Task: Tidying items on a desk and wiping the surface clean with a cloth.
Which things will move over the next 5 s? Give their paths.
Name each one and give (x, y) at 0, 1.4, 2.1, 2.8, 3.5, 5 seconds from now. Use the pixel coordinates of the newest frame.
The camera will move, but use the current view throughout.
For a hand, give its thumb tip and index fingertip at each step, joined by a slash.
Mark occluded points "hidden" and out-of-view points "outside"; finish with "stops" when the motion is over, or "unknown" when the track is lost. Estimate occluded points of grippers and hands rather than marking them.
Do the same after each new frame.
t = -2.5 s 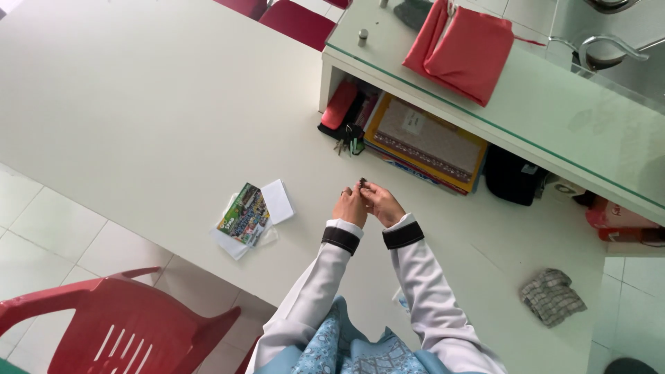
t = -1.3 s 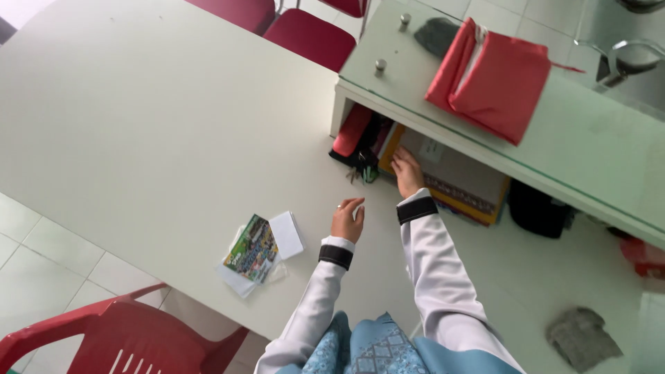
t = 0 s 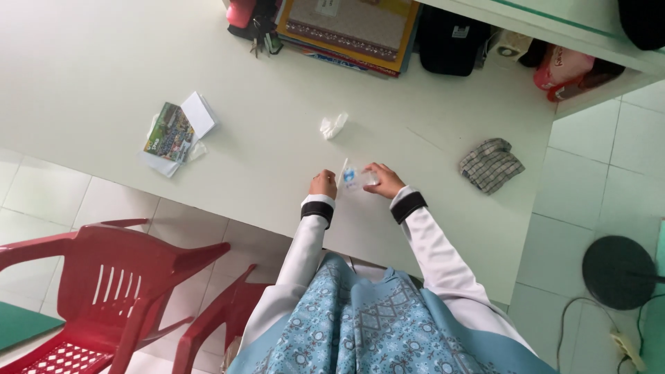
clear plastic cup with blue label: (357, 179) (335, 151) (335, 151) (335, 151) (335, 151) (235, 113)
crumpled white tissue: (332, 126) (332, 126) (335, 126) (281, 83) (245, 141) (245, 141)
thin clear straw: (343, 170) (297, 147) (282, 140) (251, 117) hidden hidden
stack of colourful leaflet and white papers: (175, 133) (175, 133) (175, 133) (175, 133) (173, 107) (228, 123)
left hand: (331, 174)/(332, 175) (305, 164)/(297, 157) (287, 156)/(286, 152) (255, 136)/(256, 129) (175, 131)/(154, 117) (229, 135)/(223, 116)
right hand: (364, 189)/(364, 170) (420, 151)/(429, 140) (341, 133)/(339, 125) (285, 94)/(292, 90) (218, 101)/(218, 89) (238, 126)/(231, 92)

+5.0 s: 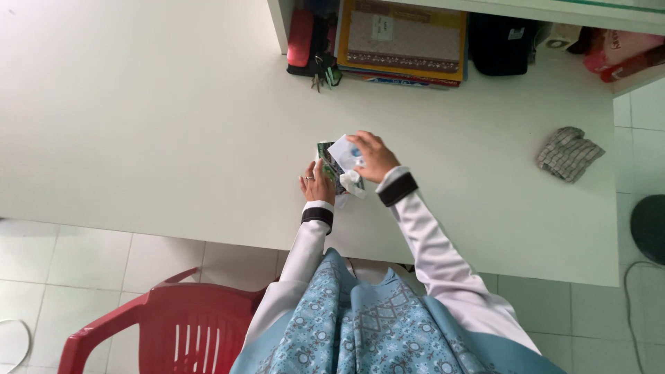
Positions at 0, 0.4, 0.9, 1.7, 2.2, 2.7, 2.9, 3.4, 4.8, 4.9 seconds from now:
clear plastic cup with blue label: (353, 155) (335, 174) (333, 158) (333, 158) (333, 158) (320, 148) (327, 151) (339, 153) (646, 219) outside
crumpled white tissue: (352, 183) (352, 183) (352, 183) (352, 183) (352, 183) (336, 172) hidden hidden hidden hidden
stack of colourful leaflet and white papers: (336, 165) (340, 170) (357, 171) (357, 171) (334, 156) (329, 153) (334, 161) (345, 162) (654, 234) outside
left hand: (327, 175)/(319, 158) (347, 190)/(318, 161) (439, 184)/(434, 157) (358, 189)/(348, 180) (343, 177)/(307, 150) (329, 163)/(310, 154) (333, 168)/(315, 157) (345, 169)/(329, 159) (610, 231)/(601, 211) (629, 236)/(618, 216)
right hand: (354, 167)/(348, 136) (345, 187)/(327, 153) (448, 168)/(453, 143) (386, 189)/(382, 155) (346, 180)/(360, 141) (339, 168)/(357, 145) (338, 176)/(350, 161) (348, 172)/(357, 157) (606, 234)/(625, 224) (625, 239)/(648, 229)

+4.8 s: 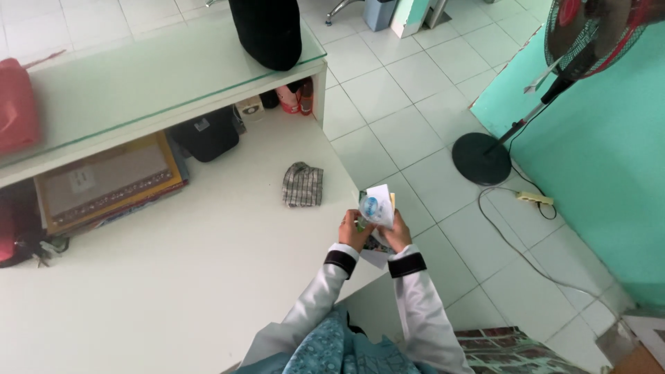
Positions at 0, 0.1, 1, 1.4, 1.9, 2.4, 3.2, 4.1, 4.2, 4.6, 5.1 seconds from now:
clear plastic cup with blue label: (371, 208) (386, 200) (445, 105) (396, 68) (380, 8) outside outside outside outside outside outside
stack of colourful leaflet and white papers: (377, 218) (392, 211) (456, 112) (409, 71) (390, 8) outside outside outside outside outside outside
left hand: (375, 224)/(359, 213) (390, 218)/(373, 208) (445, 126)/(428, 125) (400, 88)/(383, 84) (384, 32)/(371, 26) outside outside outside outside (337, 12)/(330, 15) outside
right hand: (378, 226)/(385, 209) (393, 220)/(400, 202) (446, 131)/(442, 116) (401, 94)/(398, 82) (389, 35)/(391, 20) outside outside outside outside outside outside

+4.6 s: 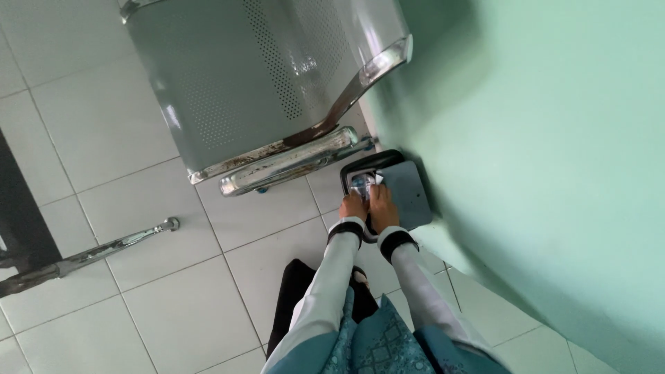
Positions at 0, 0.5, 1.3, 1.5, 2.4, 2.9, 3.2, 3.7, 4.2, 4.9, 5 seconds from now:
clear plastic cup with blue label: (359, 183) (366, 170) hidden hidden hidden hidden hidden hidden hidden hidden hidden
stack of colourful leaflet and white papers: (369, 187) (374, 174) hidden hidden hidden hidden hidden hidden hidden hidden hidden
left hand: (371, 200)/(355, 195) (359, 193)/(354, 181) (355, 199)/(357, 184) (351, 207)/(353, 194) outside outside outside outside outside outside outside
right hand: (372, 201)/(372, 188) (369, 208)/(378, 181) (360, 197)/(356, 187) (359, 202)/(355, 191) (256, 330)/(238, 310) outside outside outside outside outside outside

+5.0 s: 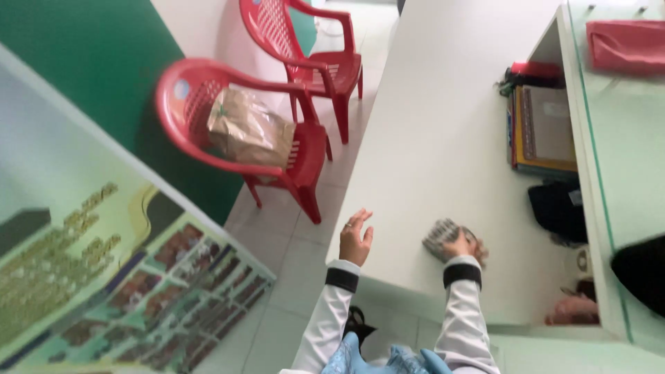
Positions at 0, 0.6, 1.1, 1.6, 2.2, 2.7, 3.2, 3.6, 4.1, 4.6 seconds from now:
grey checked cloth: (447, 239) (413, 207) (445, 195) (618, 217) (615, 119) outside outside outside (643, 182) outside
black velvet cap: (642, 274) (642, 274) (642, 274) (642, 274) (642, 274) (642, 274) (642, 274) (642, 274) outside outside
left hand: (370, 225)/(370, 210) (379, 173)/(384, 164) (408, 151)/(418, 145) (482, 113)/(495, 106) (548, 87)/(572, 70) (570, 120)/(604, 101) (575, 118)/(600, 103) (597, 127)/(619, 115) (637, 216)/outside outside
right hand: (440, 242)/(460, 229) (387, 208)/(410, 197) (438, 195)/(447, 187) (582, 169)/(626, 182) (589, 86)/(623, 85) outside outside (661, 157)/outside (614, 150)/(656, 153) outside

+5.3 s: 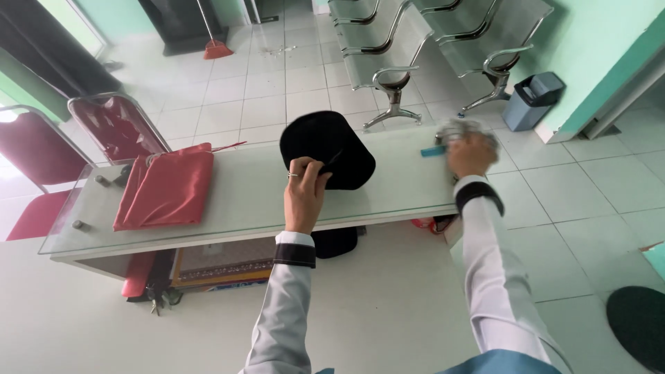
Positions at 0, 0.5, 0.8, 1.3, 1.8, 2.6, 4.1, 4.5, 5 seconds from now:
grey checked cloth: (464, 138) (370, 135) (455, 127) (469, 180) (374, 195) (283, 171) (338, 277) (473, 275) (405, 239)
black velvet cap: (327, 151) (320, 152) (340, 158) (402, 150) (396, 162) stops
left hand: (328, 172)/(321, 166) (322, 179)/(316, 174) (344, 191)/(339, 183) (401, 185)/(399, 178) (330, 214)/(325, 192) (284, 238)/(272, 214) (341, 302)/(338, 277) (359, 298)/(355, 273) (380, 289)/(380, 264)
right hand: (449, 143)/(458, 134) (360, 158)/(359, 142) (450, 137)/(461, 126) (453, 194)/(462, 178) (374, 209)/(382, 189) (275, 186)/(276, 168) (341, 294)/(341, 274) (462, 286)/(469, 274) (390, 255)/(392, 236)

